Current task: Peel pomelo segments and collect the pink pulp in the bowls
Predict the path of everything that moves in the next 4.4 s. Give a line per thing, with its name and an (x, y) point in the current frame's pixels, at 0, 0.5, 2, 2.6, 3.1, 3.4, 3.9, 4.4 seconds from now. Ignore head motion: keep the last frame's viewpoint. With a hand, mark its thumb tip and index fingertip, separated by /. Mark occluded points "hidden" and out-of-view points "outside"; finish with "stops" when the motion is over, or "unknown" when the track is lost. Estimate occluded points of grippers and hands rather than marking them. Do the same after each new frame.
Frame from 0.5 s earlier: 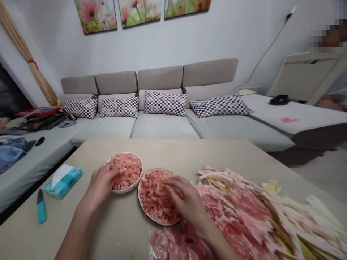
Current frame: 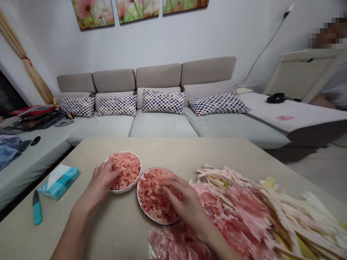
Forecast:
piece of pink pomelo pulp: hidden (157, 185) (160, 187) (160, 182) (162, 179) (158, 183) stops
left hand: (115, 177)/(118, 181) (156, 186)/(158, 183) (160, 187)/(158, 186) (158, 181)/(155, 179) (158, 182)/(156, 177) (158, 184)/(162, 178) (161, 187)/(158, 182) (156, 183)/(156, 181)
right hand: (166, 186)/(160, 186) (159, 189)/(159, 181) (161, 188)/(160, 186) (165, 183)/(165, 184) (170, 180)/(163, 177) (162, 186)/(158, 179) (162, 185)/(158, 183) (169, 184)/(164, 181)

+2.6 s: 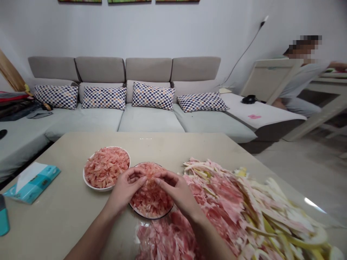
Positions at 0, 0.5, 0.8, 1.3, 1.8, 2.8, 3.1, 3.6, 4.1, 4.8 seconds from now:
piece of pink pomelo pulp: hidden hidden hidden hidden hidden hidden hidden (127, 184) (148, 185) (152, 181)
left hand: (148, 177)/(145, 175) (148, 178)/(146, 173) (148, 179)/(152, 173) (151, 183)/(149, 177) (146, 179)/(146, 177) (97, 174)/(94, 182) (100, 181)/(94, 190) (128, 185)/(128, 187) (147, 186)/(148, 184) (147, 184)/(148, 180)
right hand: (155, 178)/(155, 179) (160, 175)/(153, 172) (152, 181)/(148, 174) (153, 180)/(148, 178) (159, 179)/(154, 176) (155, 180)/(151, 181) (154, 181)/(150, 183) (149, 187)/(144, 183) (149, 187)/(148, 185) (157, 177)/(152, 182)

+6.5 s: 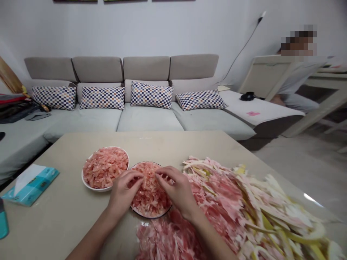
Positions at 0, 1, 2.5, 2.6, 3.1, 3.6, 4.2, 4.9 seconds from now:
piece of pink pomelo pulp: hidden hidden (121, 168) (132, 174) (146, 182) (142, 177) (149, 183) (149, 179)
left hand: (142, 180)/(144, 178) (111, 169)/(114, 165) (120, 170)/(121, 163) (130, 176)/(132, 169) (143, 186)/(145, 180) (142, 179)/(142, 174) (147, 183)/(144, 177) (146, 183)/(141, 182)
right hand: (158, 175)/(155, 175) (156, 178)/(152, 178) (151, 184)/(146, 182) (147, 186)/(144, 181) (148, 184)/(144, 182) (159, 174)/(156, 169) (149, 183)/(147, 186) (150, 179)/(149, 187)

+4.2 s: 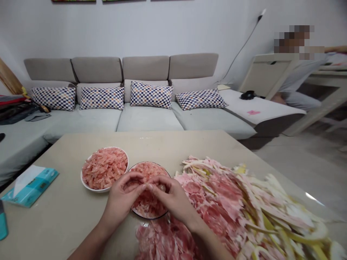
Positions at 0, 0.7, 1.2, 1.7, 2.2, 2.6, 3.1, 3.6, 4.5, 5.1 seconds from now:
left hand: (146, 184)/(143, 177) (145, 184)/(140, 182) (144, 181)/(140, 178) (149, 182)/(147, 177) (144, 180)/(146, 179) (142, 178)/(146, 178) (131, 184)/(140, 182) (143, 184)/(145, 181) (146, 186)/(147, 181) (146, 187)/(145, 181)
right hand: (147, 184)/(146, 187) (148, 180)/(148, 188) (154, 175)/(152, 181) (150, 177)/(148, 181) (157, 174)/(155, 179) (156, 176)/(153, 177) (165, 175)/(161, 164) (149, 188)/(151, 181) (147, 193)/(145, 183) (149, 186)/(145, 185)

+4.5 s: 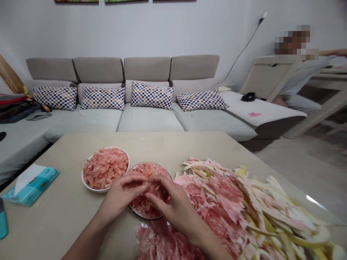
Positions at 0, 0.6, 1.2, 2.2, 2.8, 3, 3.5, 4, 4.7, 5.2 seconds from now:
left hand: (147, 187)/(148, 182) (147, 188)/(146, 181) (146, 188)/(147, 183) (145, 185)/(145, 178) (146, 188)/(147, 185) (146, 187)/(147, 185) (144, 188)/(146, 187) (139, 182)/(143, 180) (141, 182)/(147, 179) (121, 181)/(127, 179)
right hand: (148, 193)/(146, 183) (151, 187)/(146, 185) (149, 188)/(147, 188) (148, 187)/(146, 181) (149, 185)/(147, 188) (150, 186)/(149, 190) (152, 186)/(149, 186) (158, 180)/(153, 180) (156, 180)/(150, 177) (151, 178)/(148, 176)

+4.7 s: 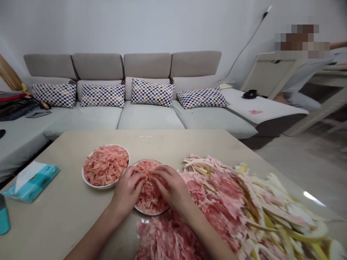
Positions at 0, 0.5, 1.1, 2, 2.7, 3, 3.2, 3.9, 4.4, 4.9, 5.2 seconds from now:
piece of pink pomelo pulp: hidden hidden hidden hidden hidden hidden hidden (130, 160) (145, 170) (146, 172) (148, 172)
left hand: (142, 179)/(148, 176) (122, 178)/(128, 176) outside (87, 168)/(91, 165) (122, 162)/(126, 162) (122, 163)/(125, 166) (121, 160)/(126, 163) (131, 161)/(135, 161) (145, 171)/(146, 167) (145, 174)/(146, 170) (143, 172)/(145, 168)
right hand: (156, 176)/(150, 174) (151, 175)/(148, 173) (154, 187)/(155, 178) (162, 179)/(161, 184) (149, 179)/(146, 184) (152, 178)/(148, 182) (150, 180)/(146, 184) (153, 177)/(148, 175) (149, 174)/(146, 172) (150, 174)/(144, 174) (155, 174)/(149, 172)

